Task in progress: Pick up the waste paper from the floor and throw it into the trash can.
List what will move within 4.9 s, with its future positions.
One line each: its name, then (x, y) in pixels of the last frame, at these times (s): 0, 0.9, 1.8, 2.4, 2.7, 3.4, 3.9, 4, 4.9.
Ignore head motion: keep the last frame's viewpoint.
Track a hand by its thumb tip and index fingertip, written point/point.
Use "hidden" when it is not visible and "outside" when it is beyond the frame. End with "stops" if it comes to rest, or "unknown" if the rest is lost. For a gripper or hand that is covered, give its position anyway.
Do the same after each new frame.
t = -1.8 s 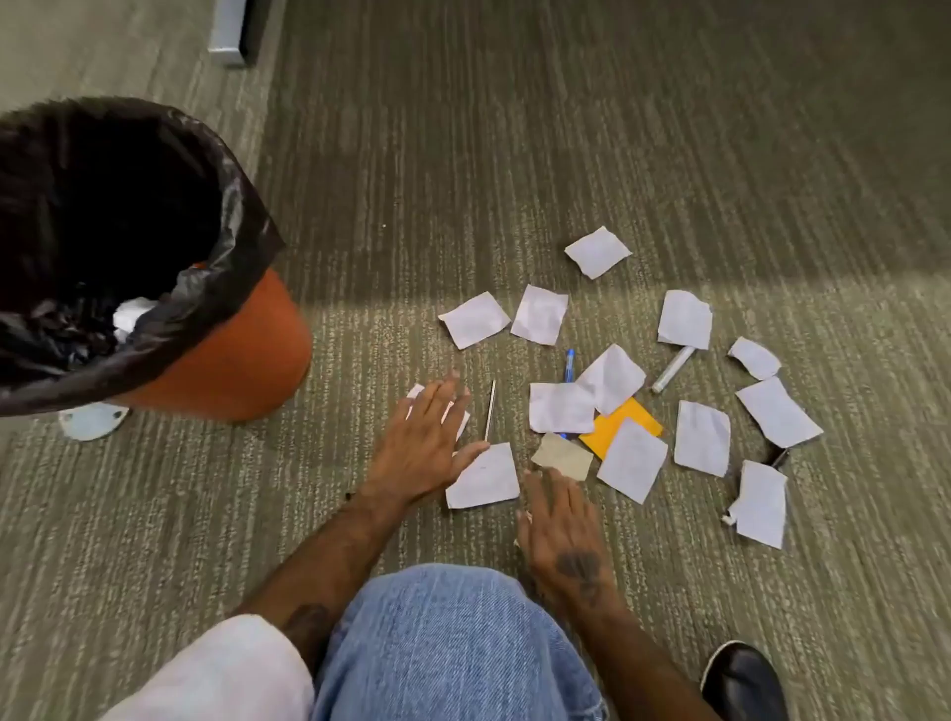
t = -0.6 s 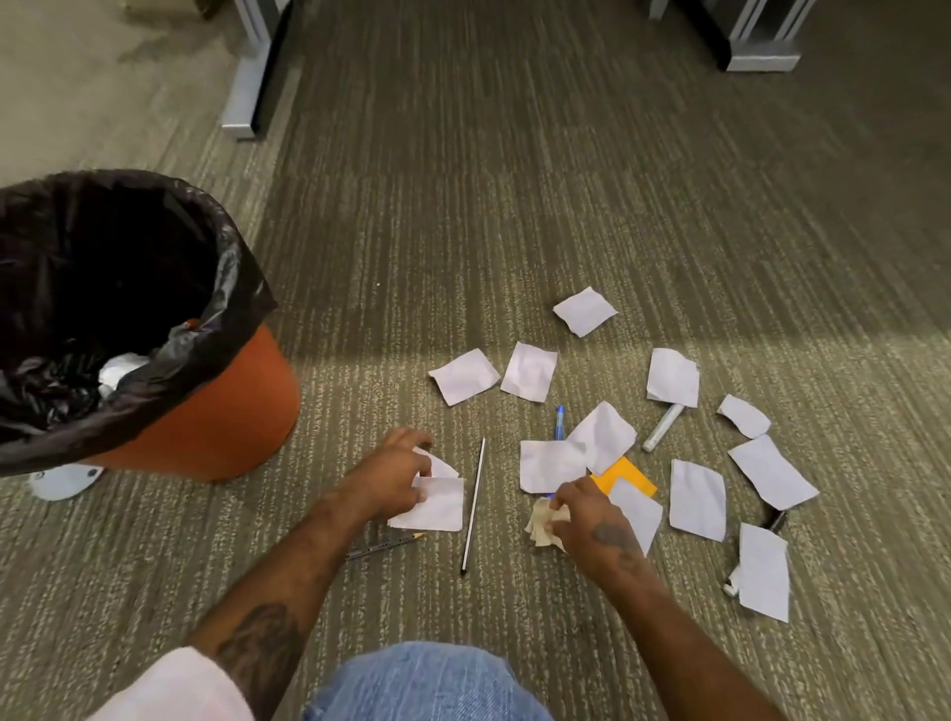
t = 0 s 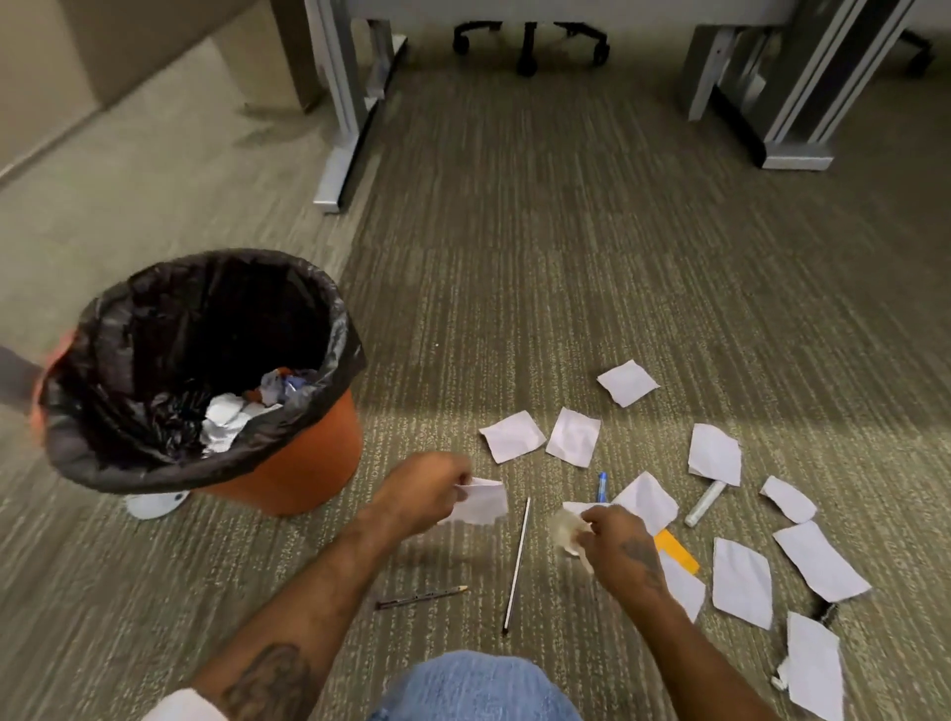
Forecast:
white paper scrap: (478, 504) (211, 394) hidden hidden hidden hidden hidden hidden hidden
tan paper scrap: (568, 532) (271, 348) hidden hidden hidden hidden hidden hidden hidden
small tan paper scrap: (569, 537) (277, 353) hidden hidden hidden hidden hidden hidden hidden
white paper scrap: (513, 437) hidden (528, 432) (519, 433) (527, 423) (606, 425) (595, 415) (585, 403) (167, 280)
white paper scrap: (574, 437) (574, 437) (574, 437) (574, 437) (574, 437) (599, 440) (587, 426) (577, 413) (158, 307)
white paper scrap: (581, 510) (581, 510) (581, 510) (620, 508) (660, 507) (650, 506) (656, 512) (654, 505) (276, 235)
white paper scrap: (648, 502) (648, 502) (648, 502) (624, 512) (649, 504) (644, 507) (650, 513) (642, 504) (251, 235)
left hand: (466, 488)/(467, 483) (186, 347)/(171, 316) (519, 436)/(508, 418) (510, 444)/(488, 416) (520, 431)/(514, 419) (607, 444)/(576, 411) (579, 418)/(577, 398) (568, 403)/(564, 393) (156, 286)/(144, 300)
right hand: (579, 527)/(578, 519) (264, 303)/(285, 307) (591, 530)/(579, 487) (599, 489)/(602, 483) (644, 500)/(656, 491) (649, 506)/(650, 470) (641, 505)/(654, 475) (638, 494)/(655, 473) (305, 209)/(333, 240)

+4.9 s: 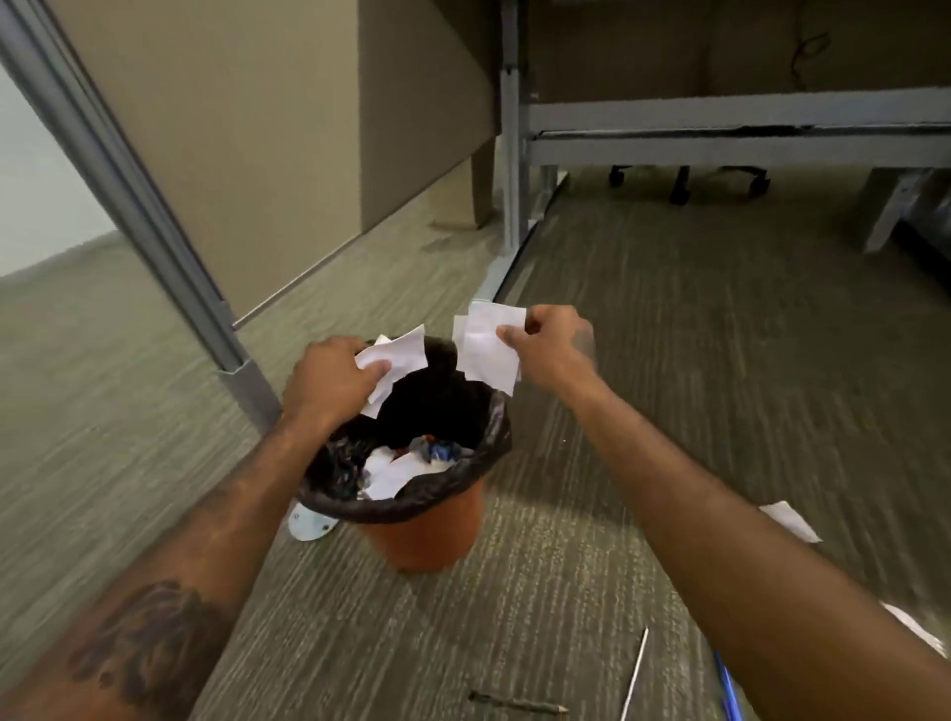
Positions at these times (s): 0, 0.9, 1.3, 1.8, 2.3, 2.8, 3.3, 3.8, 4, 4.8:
white paper scrap: (791, 520) (791, 520) (791, 520) (791, 520) (791, 520) (791, 520) (802, 523) (807, 463) (754, 418) (379, 435)
white paper scrap: (915, 627) (915, 627) (915, 627) (915, 627) (907, 655) (850, 552) (796, 560) (791, 498) (735, 447) (378, 447)
white paper scrap: outside outside outside outside outside outside outside outside (847, 485) (433, 424)
left hand: (384, 364)/(372, 372) (620, 392)/(606, 389) (815, 557)/(800, 543) (912, 637)/(887, 583) (898, 655)/(912, 600) (850, 528)/(828, 532) (799, 533)/(770, 517) (784, 463)/(778, 467) (724, 413)/(721, 409) (379, 389)/(366, 374)
right hand: (503, 324)/(519, 349) (738, 498)/(745, 494) outside outside outside outside outside (938, 585)/(947, 576) (827, 475)/(836, 457) (441, 380)/(448, 365)

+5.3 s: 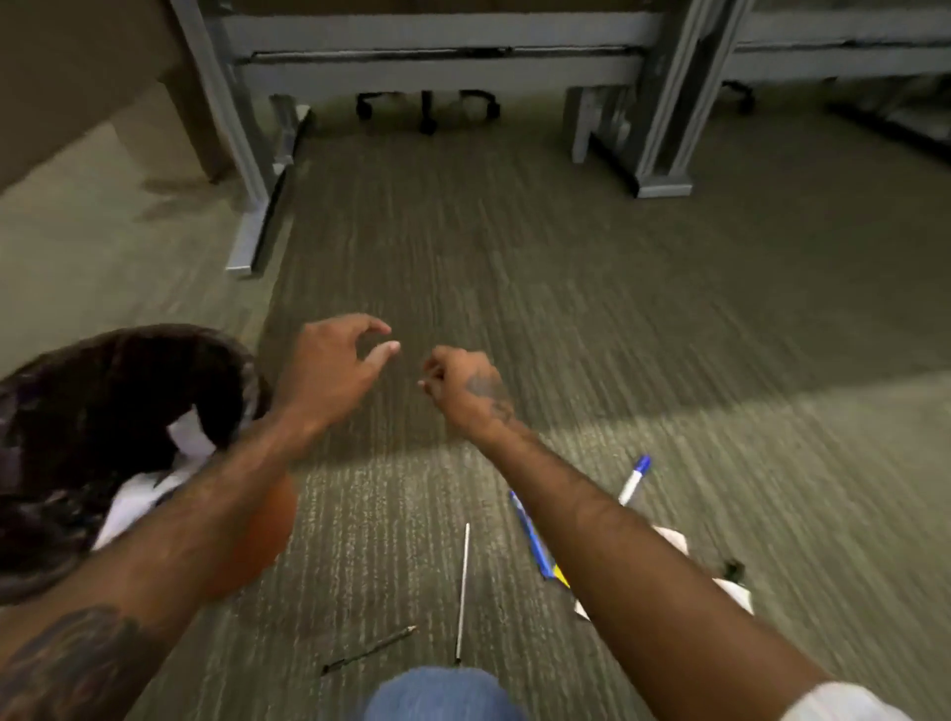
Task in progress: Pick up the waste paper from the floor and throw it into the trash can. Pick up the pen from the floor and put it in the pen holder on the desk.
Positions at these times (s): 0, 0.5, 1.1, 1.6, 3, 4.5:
white paper scrap: (581, 610) (581, 610) (610, 598) (672, 588) (319, 292) hidden
white paper scrap: (672, 540) (672, 540) (672, 540) (688, 548) (321, 277) hidden
white paper scrap: (736, 595) (736, 595) (733, 627) (771, 603) (431, 292) hidden
short dark pencil: (369, 650) (369, 650) (369, 650) (369, 650) (369, 650) (397, 637)
left hand: (396, 345)/(389, 334) (609, 531)/(603, 504) (618, 596)/(622, 541) (694, 581)/(670, 560) (300, 275)/(299, 283) (392, 643)/(378, 616)
right hand: (421, 384)/(427, 379) (658, 529)/(654, 511) (709, 608)/(759, 595) (754, 574)/(772, 575) (457, 283)/(455, 278) (467, 545)/(485, 558)

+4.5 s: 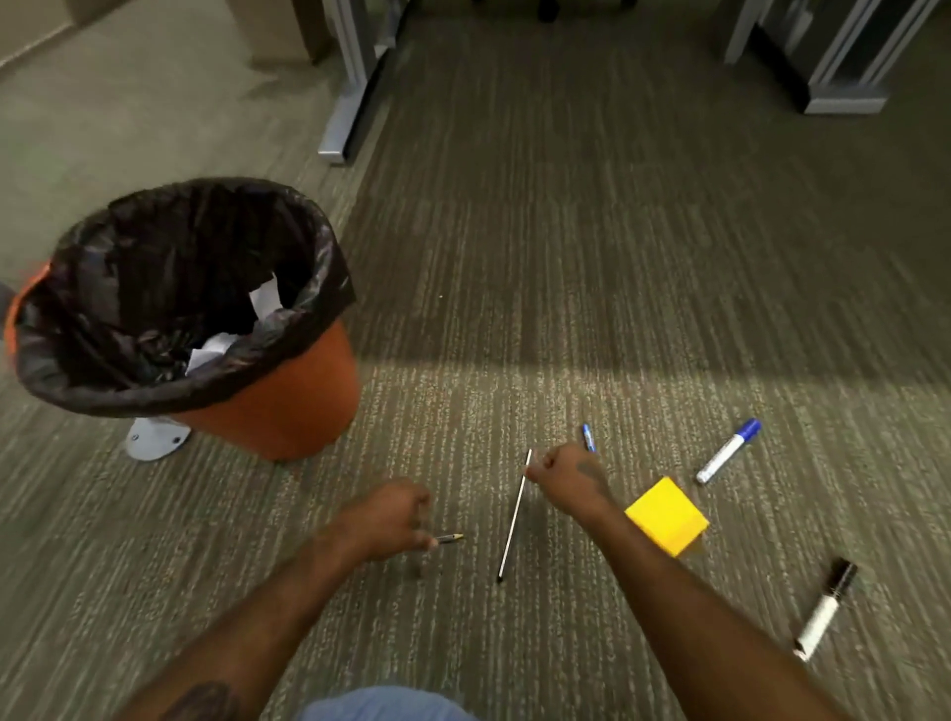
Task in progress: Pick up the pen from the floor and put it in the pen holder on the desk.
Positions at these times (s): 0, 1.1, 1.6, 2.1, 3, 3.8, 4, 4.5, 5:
short dark pencil: (440, 540) (455, 472) (475, 462) (559, 330) hidden hidden hidden hidden hidden
long silver and black pencil: (514, 514) (466, 497) (470, 481) (520, 394) hidden hidden hidden hidden hidden
blue pen: (588, 440) (588, 440) (596, 451) (670, 357) hidden hidden hidden hidden hidden
left hand: (434, 544)/(423, 516) (463, 471)/(481, 469) (478, 466)/(490, 465) (517, 364)/(549, 372) unknown
right hand: (524, 469)/(542, 486) (500, 462)/(502, 480) (601, 469)/(611, 469) (683, 379)/(684, 383) unknown

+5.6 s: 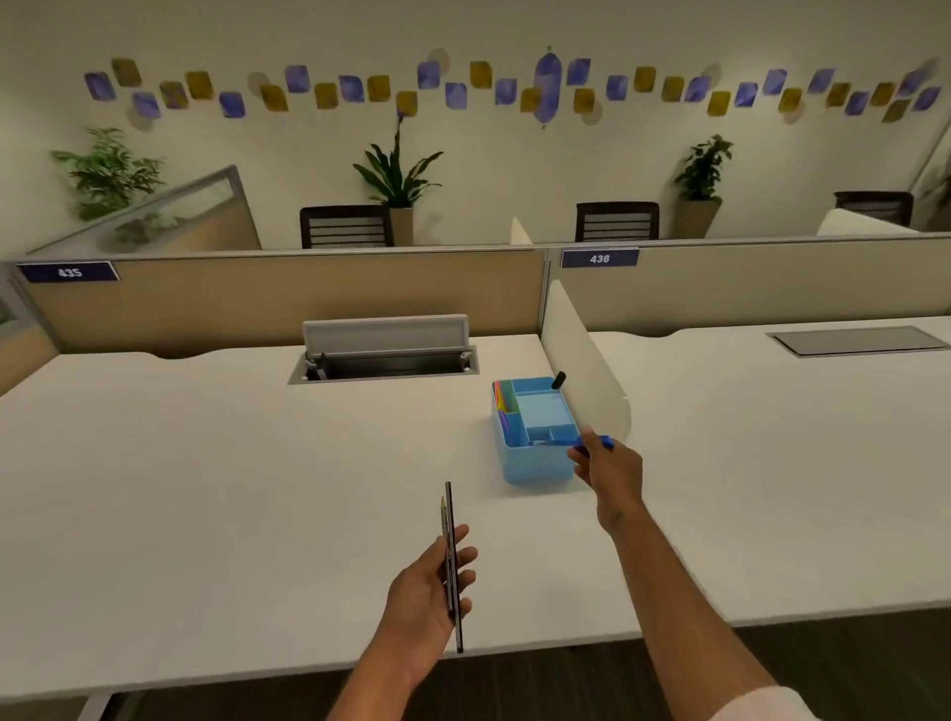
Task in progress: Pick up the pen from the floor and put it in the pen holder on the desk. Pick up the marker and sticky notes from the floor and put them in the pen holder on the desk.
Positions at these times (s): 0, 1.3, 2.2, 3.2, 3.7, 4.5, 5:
short dark pencil: (446, 553) (525, 408) (558, 432) hidden hidden hidden hidden
long silver and black pencil: (453, 566) (530, 394) (579, 420) (584, 428) stops
left hand: (447, 541)/(472, 537) (525, 397)/(539, 398) (564, 426)/(561, 424) (525, 491)/(512, 447) (483, 702)/(455, 620) outside unknown
right hand: (585, 428)/(582, 438) (536, 374)/(530, 380) (585, 415)/(588, 415) (532, 511)/(562, 474) (526, 702)/(555, 623) outside unknown

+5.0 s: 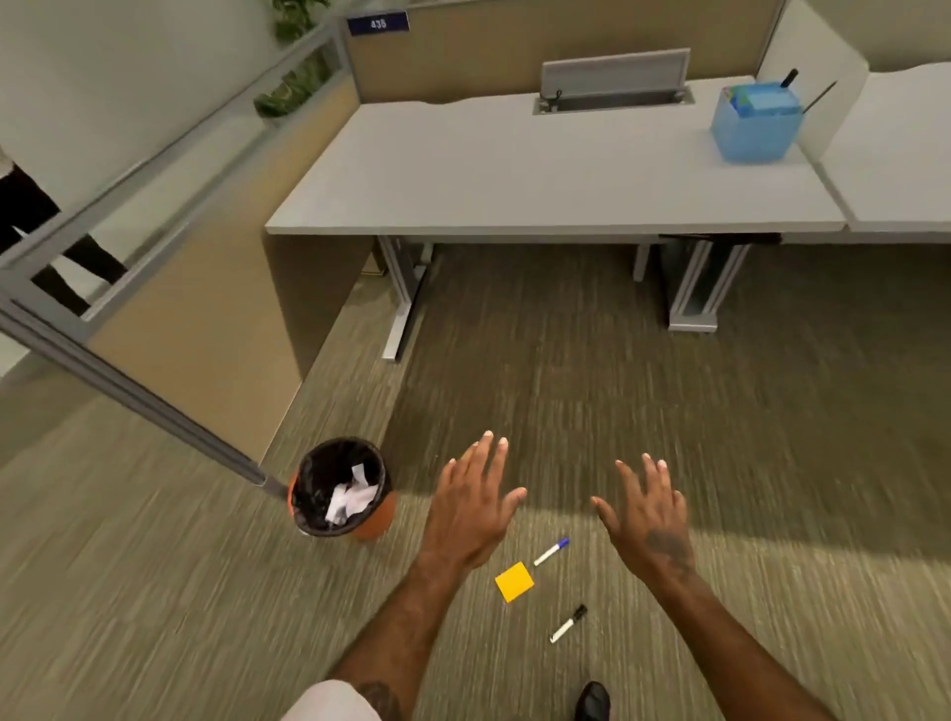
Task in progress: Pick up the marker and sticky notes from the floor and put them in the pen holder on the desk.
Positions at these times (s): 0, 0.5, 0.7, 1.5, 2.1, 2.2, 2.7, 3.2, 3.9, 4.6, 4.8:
blue-capped white marker: (551, 551) (551, 551) (551, 551) (551, 551) (558, 547) (555, 548) (511, 565) (488, 565) (490, 552) (567, 440) (617, 394)
black-capped white marker: (568, 623) (568, 623) (568, 623) (568, 623) (568, 623) (566, 627) (523, 574) (493, 566) (496, 553) (579, 442) (631, 394)
orange sticky note pad: (514, 581) (514, 581) (514, 581) (514, 581) (514, 581) (514, 581) (514, 581) (511, 581) (534, 554) (647, 443) (709, 392)
left hand: (522, 488)/(501, 439) (553, 515)/(541, 479) (552, 525)/(544, 493) (545, 554)/(544, 528) (557, 552)/(553, 543) (553, 550)/(550, 546) (515, 564)/(526, 556) (491, 553)/(501, 554) (491, 537)/(504, 544) (564, 415)/(585, 422) (610, 362)/(636, 369)
right hand: (598, 501)/(625, 465) (594, 534)/(615, 524) (579, 551)/(598, 531) (560, 583)/(577, 572) (562, 615)/(578, 611) (565, 614)/(582, 613) (522, 568)/(524, 563) (505, 588)/(525, 567) (539, 553)/(541, 554) (655, 444)/(650, 450) (719, 395)/(709, 404)

